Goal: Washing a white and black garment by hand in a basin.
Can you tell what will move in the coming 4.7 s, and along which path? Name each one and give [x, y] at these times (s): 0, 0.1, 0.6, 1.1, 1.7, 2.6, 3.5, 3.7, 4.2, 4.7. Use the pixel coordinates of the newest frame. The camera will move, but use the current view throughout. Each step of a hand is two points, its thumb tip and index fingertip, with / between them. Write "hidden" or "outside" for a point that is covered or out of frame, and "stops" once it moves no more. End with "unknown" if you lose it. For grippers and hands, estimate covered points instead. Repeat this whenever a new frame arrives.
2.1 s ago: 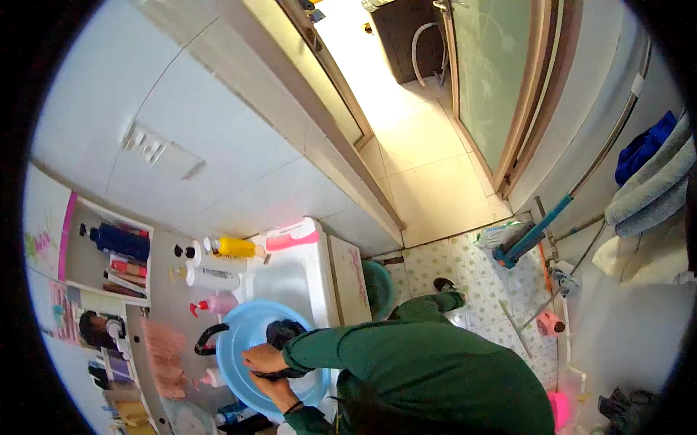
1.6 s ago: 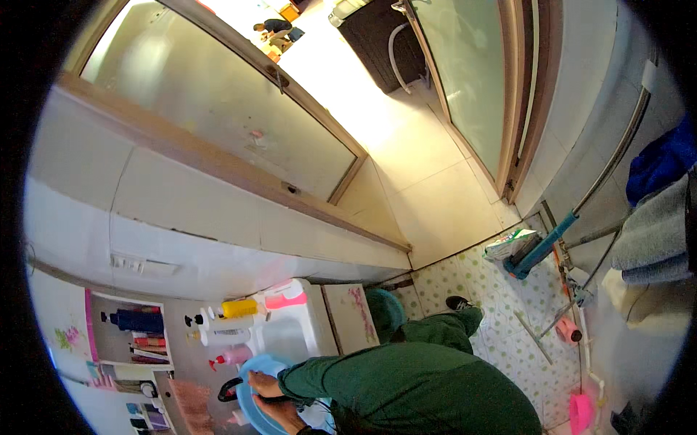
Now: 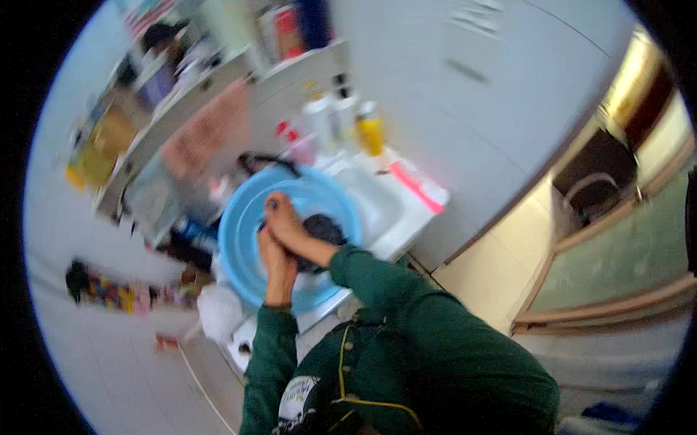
dark gray-black garment: [308, 239] [287, 252] [291, 245] [287, 249] [286, 246] [265, 241] [259, 244] [261, 242] [267, 258] [299, 256]
right hand: [260, 214]/[261, 210] [250, 238]/[247, 222] [253, 230]/[255, 221] [255, 215]/[257, 199] [279, 269]/[279, 260] [267, 205]/[266, 200] [270, 195]/[270, 199] [263, 198]/[266, 199] [246, 231]/[255, 227] [310, 280]/[307, 278]

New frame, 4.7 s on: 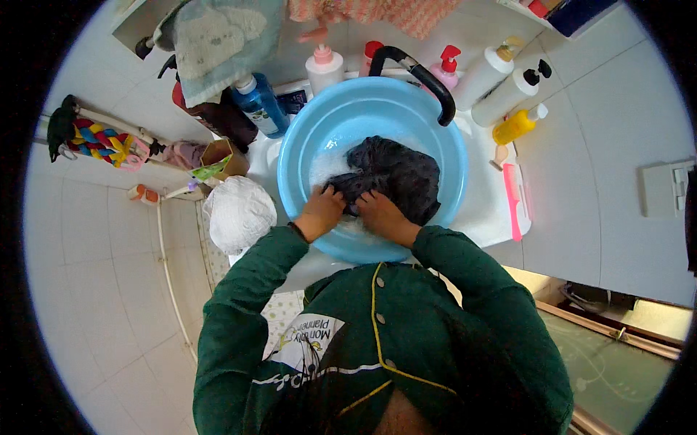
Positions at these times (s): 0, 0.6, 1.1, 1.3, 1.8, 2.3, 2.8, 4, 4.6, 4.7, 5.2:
dark gray-black garment: [370, 179] [371, 164] [375, 173] [394, 175] [392, 187] [391, 180] [379, 173] [366, 168] [374, 173] [362, 167] [366, 170]
left hand: [337, 208]/[342, 202] [329, 139]/[335, 133] [360, 139]/[376, 143] [359, 140]/[376, 145] [358, 137]/[372, 138] [350, 131]/[369, 141] [346, 129]/[349, 124] [325, 134]/[341, 130] [358, 144]/[358, 138] [305, 133]/[317, 130] [340, 146]/[355, 138]
right hand: [366, 211]/[363, 207] [401, 137]/[403, 127] [361, 133]/[367, 140] [353, 139]/[360, 141] [368, 142]/[378, 146] [383, 118]/[387, 124] [397, 147]/[388, 141] [369, 168]/[381, 157] [411, 111]/[395, 122] [424, 116]/[397, 119] [387, 171]/[375, 156]

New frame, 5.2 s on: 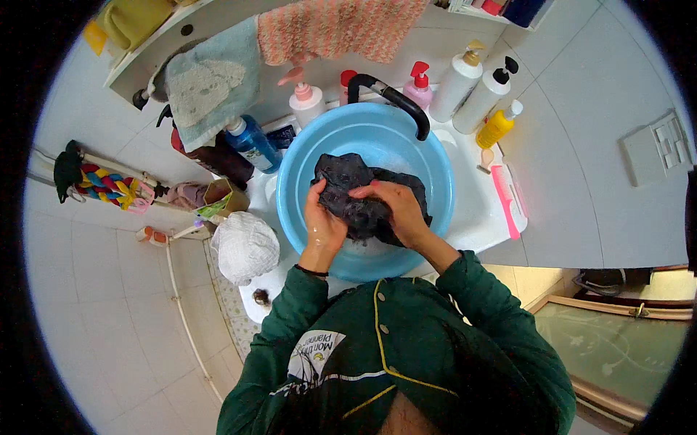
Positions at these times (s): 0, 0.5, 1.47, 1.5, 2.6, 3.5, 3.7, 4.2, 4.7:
dark gray-black garment: [351, 196] [354, 192] [377, 196] [377, 197] [379, 219] [364, 199] [356, 196] [348, 189] [337, 204]
left hand: [323, 177]/[337, 168] [300, 188]/[304, 179] [354, 213]/[345, 186] [356, 211]/[346, 185] [351, 169]/[366, 170] [341, 176]/[343, 182] [322, 167]/[327, 164] [310, 162]/[325, 150] [287, 173]/[295, 163]
right hand: [369, 193]/[356, 181] [408, 152]/[402, 156] [417, 185]/[414, 167] [416, 189]/[412, 169] [350, 155]/[355, 153] [383, 180]/[370, 162] [394, 180]/[387, 154] [358, 157]/[350, 148] [362, 199]/[357, 187]

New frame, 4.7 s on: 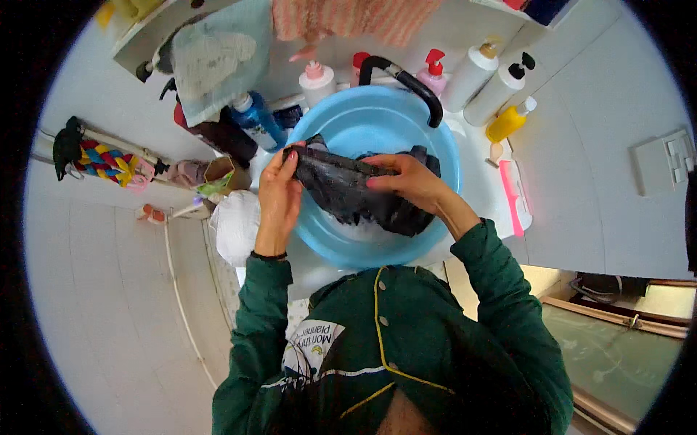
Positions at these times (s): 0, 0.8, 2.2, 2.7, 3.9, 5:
dark gray-black garment: [343, 185] [352, 183] [382, 195] [356, 185] [356, 177] [365, 190]
left hand: [293, 149]/[302, 140] [313, 165]/[319, 161] [358, 155]/[372, 153] [303, 151]/[322, 143] [291, 146]/[313, 138] [341, 219]/[339, 201]
right hand: [370, 181]/[365, 168] [373, 209]/[380, 192] [354, 148]/[362, 151] [382, 141]/[379, 157] [395, 118]/[398, 153] [367, 231]/[364, 229]

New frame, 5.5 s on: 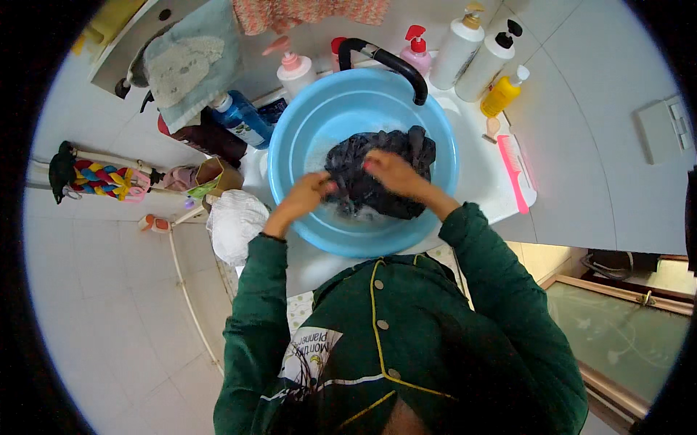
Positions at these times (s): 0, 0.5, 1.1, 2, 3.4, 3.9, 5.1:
dark gray-black garment: [355, 177] [373, 174] [370, 173] [349, 168] [375, 164] [383, 173] [359, 176]
left hand: [335, 191]/[337, 185] [341, 141]/[358, 144] [339, 133]/[360, 132] [307, 144]/[316, 134] [343, 141]/[354, 125] [327, 135]/[348, 123] [148, 89]/[146, 84]
right hand: [370, 164]/[368, 164] [344, 149]/[352, 150] [363, 119]/[367, 126] [381, 144]/[379, 143] [343, 130]/[351, 114] [340, 135]/[335, 125] [344, 138]/[342, 129]

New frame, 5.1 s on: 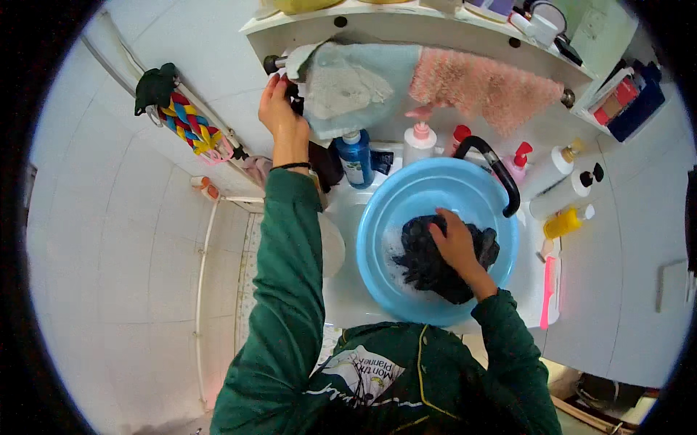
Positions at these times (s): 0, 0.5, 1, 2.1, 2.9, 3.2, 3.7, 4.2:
dark gray-black garment: [430, 253] [417, 261] [417, 261] [436, 249] [439, 256] [450, 250] [435, 249] [444, 250]
left hand: [277, 80]/[275, 73] [260, 109]/[269, 87] [263, 109]/[274, 88] [416, 207]/[433, 193] [422, 213]/[436, 225] [420, 244]/[425, 240] [426, 214]/[448, 212] [436, 206]/[444, 191]
right hand: [431, 217]/[432, 207] [284, 106]/[281, 91] [298, 110]/[288, 94] [450, 243]/[449, 222] [462, 256]/[458, 231] [480, 229]/[478, 207] [425, 218]/[430, 214] [434, 210]/[441, 190]

